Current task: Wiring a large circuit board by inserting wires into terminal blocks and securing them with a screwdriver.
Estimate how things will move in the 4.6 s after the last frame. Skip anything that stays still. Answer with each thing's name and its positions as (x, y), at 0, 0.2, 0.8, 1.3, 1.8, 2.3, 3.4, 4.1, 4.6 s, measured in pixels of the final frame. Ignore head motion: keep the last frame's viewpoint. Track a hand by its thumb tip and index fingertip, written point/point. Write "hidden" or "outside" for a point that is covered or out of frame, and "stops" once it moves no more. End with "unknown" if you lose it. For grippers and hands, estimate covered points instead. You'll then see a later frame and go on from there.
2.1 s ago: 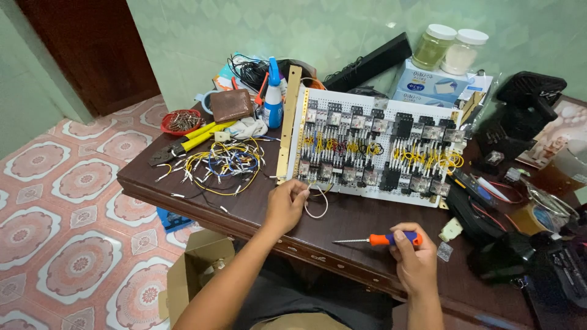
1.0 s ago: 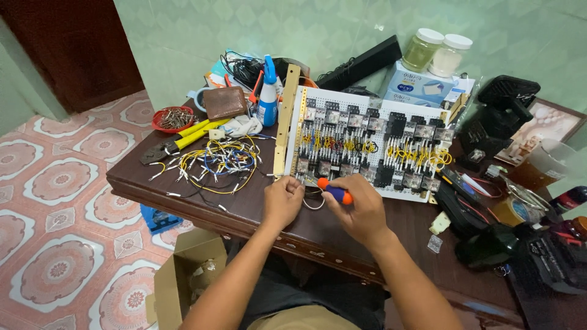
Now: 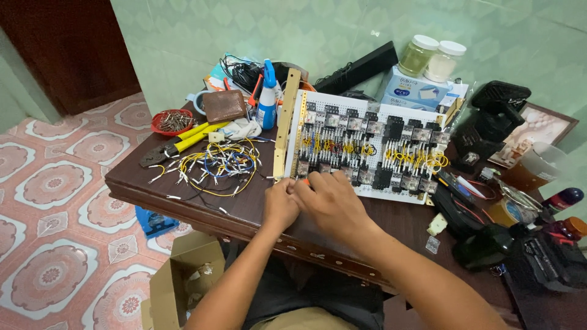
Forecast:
right hand: (296, 197)/(307, 193) (300, 196)/(304, 194) (312, 195)/(306, 188) (314, 193)/(304, 187) (317, 195)/(305, 189) (315, 197)/(303, 188) (311, 202)/(300, 191) (307, 196)/(302, 188) (310, 193)/(306, 188)

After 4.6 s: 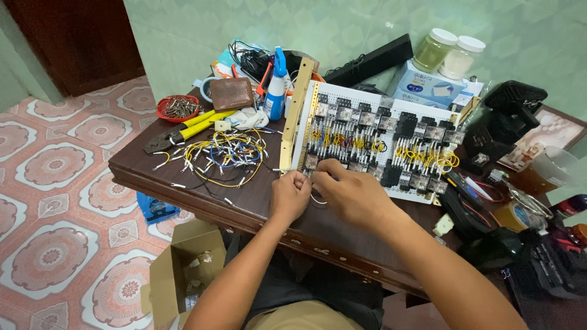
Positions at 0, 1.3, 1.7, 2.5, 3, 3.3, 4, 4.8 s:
orange and blue screwdriver: hidden (325, 175) (323, 176) (327, 181) (323, 179) (320, 178) (318, 183) (316, 189)
right hand: (320, 188)/(317, 183) (321, 186)/(310, 178) (321, 188)/(307, 180) (325, 193)/(318, 181) (319, 192)/(318, 181) (325, 190)/(326, 186) (319, 188)/(326, 180) (310, 196)/(322, 188)

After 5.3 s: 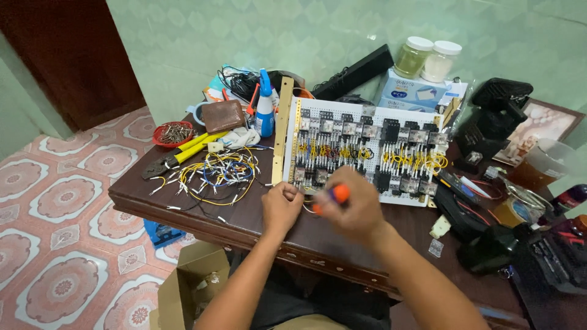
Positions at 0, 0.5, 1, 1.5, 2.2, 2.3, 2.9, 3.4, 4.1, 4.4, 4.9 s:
orange and blue screwdriver: (323, 205) (346, 217) (358, 236) (363, 230) (364, 228) (365, 230) stops
short white wire: (308, 209) (314, 210) (323, 216) (327, 204) (337, 207) (347, 205) (346, 201) stops
left hand: (298, 195)/(297, 195) (298, 196)/(297, 195) (302, 198)/(307, 193) (314, 209)/(307, 202) (334, 213)/(332, 206) (344, 210)/(343, 207) (347, 204)/(346, 203) (340, 199)/(339, 203) (338, 201)/(340, 201) (342, 200)/(341, 202) (343, 199)/(343, 201)
right hand: (313, 197)/(324, 192) (326, 201)/(325, 195) (341, 205)/(340, 207) (350, 196)/(352, 195) (353, 195)/(354, 195) (354, 197)/(354, 194) (355, 200)/(352, 198) (352, 197)/(350, 195) (350, 198)/(349, 197) (358, 195)/(349, 196) (357, 195)/(350, 193)

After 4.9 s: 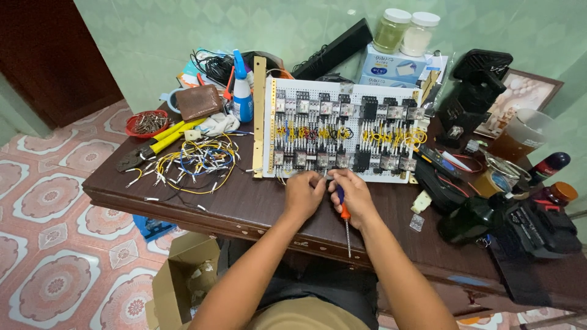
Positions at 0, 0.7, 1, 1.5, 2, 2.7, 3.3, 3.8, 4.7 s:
orange and blue screwdriver: (346, 213) (346, 213) (345, 214) (345, 217) (345, 216) (356, 218) (386, 194) (347, 177) (328, 177)
right hand: (336, 175)/(329, 173) (335, 176)/(335, 179) (335, 175)/(334, 183) (332, 177)/(332, 185) (334, 176)/(333, 184) (346, 190)/(336, 179) (369, 185)/(369, 172) (349, 178)/(348, 175) (329, 185)/(326, 182)

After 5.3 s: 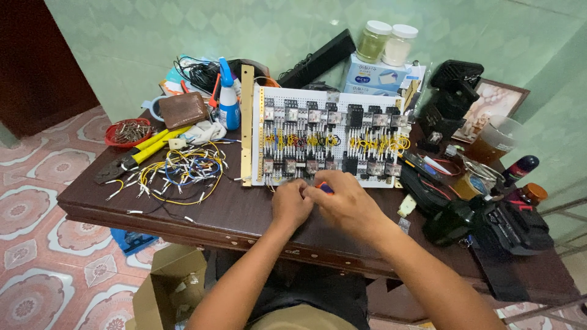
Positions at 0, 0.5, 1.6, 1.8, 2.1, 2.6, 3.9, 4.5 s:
right hand: (318, 194)/(308, 187) (326, 188)/(326, 184) (323, 190)/(322, 190) (320, 195)/(321, 191) (317, 196)/(318, 193) (321, 189)/(323, 186) stops

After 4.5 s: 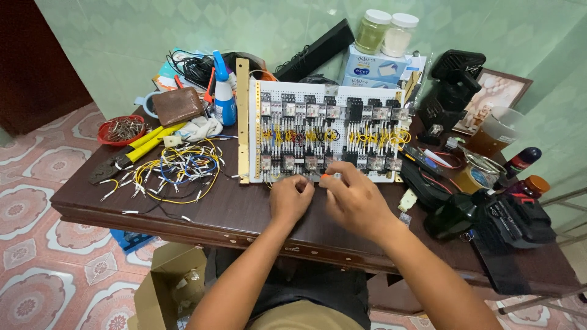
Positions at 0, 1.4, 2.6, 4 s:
orange and blue screwdriver: (326, 177) (326, 178) (322, 178) (315, 219)
left hand: (308, 187)/(310, 188) (306, 184)/(310, 185) (306, 184)/(310, 185) (282, 203)/(280, 191)
right hand: (330, 188)/(322, 184) (324, 189)/(330, 176) (324, 189)/(328, 177) (311, 236)/(313, 220)

